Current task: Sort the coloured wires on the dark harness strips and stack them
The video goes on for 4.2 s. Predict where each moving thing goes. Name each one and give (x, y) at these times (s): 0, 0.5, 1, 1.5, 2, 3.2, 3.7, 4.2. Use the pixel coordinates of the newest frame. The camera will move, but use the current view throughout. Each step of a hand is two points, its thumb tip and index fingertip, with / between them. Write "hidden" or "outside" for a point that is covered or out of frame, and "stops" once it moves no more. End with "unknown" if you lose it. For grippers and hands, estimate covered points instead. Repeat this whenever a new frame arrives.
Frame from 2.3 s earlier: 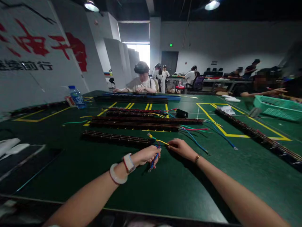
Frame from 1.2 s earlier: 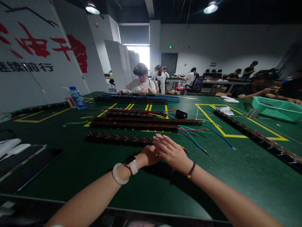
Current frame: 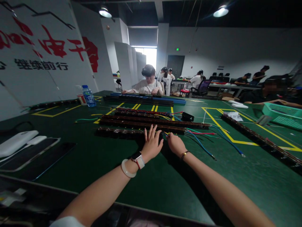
dark harness strip with short coloured wires: (128, 133) (124, 129) (125, 128) (125, 127) (127, 126) (128, 123) stops
dark harness strip with red, yellow and blue wires: (260, 140) (260, 140) (260, 140) (260, 140) (260, 140) (283, 155) (282, 152) hidden
left hand: (162, 140)/(162, 132) (137, 126)/(132, 119) (129, 126)/(120, 122) (129, 124)/(123, 120) (127, 122)/(122, 120) (131, 117)/(122, 115) (131, 131)/(127, 122) (133, 143)/(135, 137)
right hand: (167, 137)/(169, 138) (161, 136)/(165, 131) (177, 132)/(178, 128) (179, 132)/(178, 127) (178, 133)/(178, 127) (287, 163)/outside (293, 160)/outside unknown

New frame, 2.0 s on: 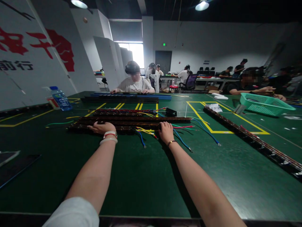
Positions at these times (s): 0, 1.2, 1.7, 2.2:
dark harness strip with red, yellow and blue wires: (243, 134) (254, 140) (254, 138) hidden
left hand: (104, 124)/(98, 123) (109, 118)/(98, 117) (106, 134)/(101, 125) (104, 147)/(107, 141)
right hand: (160, 130)/(160, 124) (255, 147)/(268, 151) (259, 144)/(273, 149) unknown

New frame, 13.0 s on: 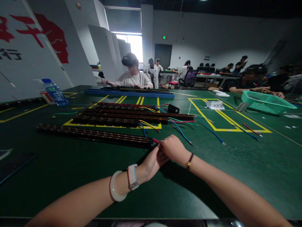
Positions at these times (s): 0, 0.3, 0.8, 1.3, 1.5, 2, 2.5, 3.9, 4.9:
left hand: (161, 145)/(165, 146) (159, 144)/(162, 144) (161, 144)/(163, 149) (161, 144)/(163, 148) (160, 143)/(163, 148) (162, 145)/(166, 150) (162, 145)/(167, 150) (163, 147)/(165, 151) (162, 148)/(159, 157)
right hand: (163, 146)/(164, 149) (161, 150)/(159, 148) (163, 151)/(168, 150) (167, 153)/(165, 153) (168, 150)/(169, 151) (167, 138)/(167, 139) (167, 139)/(171, 138) (155, 125)/(157, 137) (163, 141)/(164, 143)

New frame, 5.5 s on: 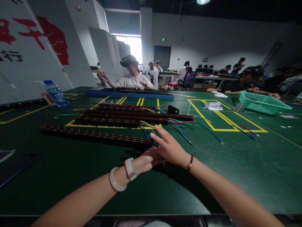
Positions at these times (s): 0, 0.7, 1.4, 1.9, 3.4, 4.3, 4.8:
right hand: (158, 146)/(151, 133) (167, 143)/(168, 142) (165, 149)/(166, 150) (162, 149)/(166, 148) (165, 138)/(169, 141) (168, 159)/(170, 151) (166, 144)/(168, 146)

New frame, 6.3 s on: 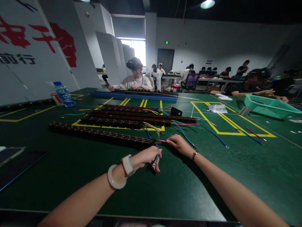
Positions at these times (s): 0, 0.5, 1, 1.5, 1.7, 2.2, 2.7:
left hand: (165, 149)/(162, 157) (165, 147)/(168, 152) (167, 151)/(170, 151) (166, 148)/(169, 151) (167, 147)/(169, 149) (167, 148)/(165, 151) (166, 146)/(167, 149)
right hand: (166, 141)/(165, 143) (168, 139)/(165, 137) (167, 138)/(164, 136) (169, 146)/(168, 145) (169, 149)/(169, 150) (163, 160)/(165, 157) (167, 158)/(169, 153)

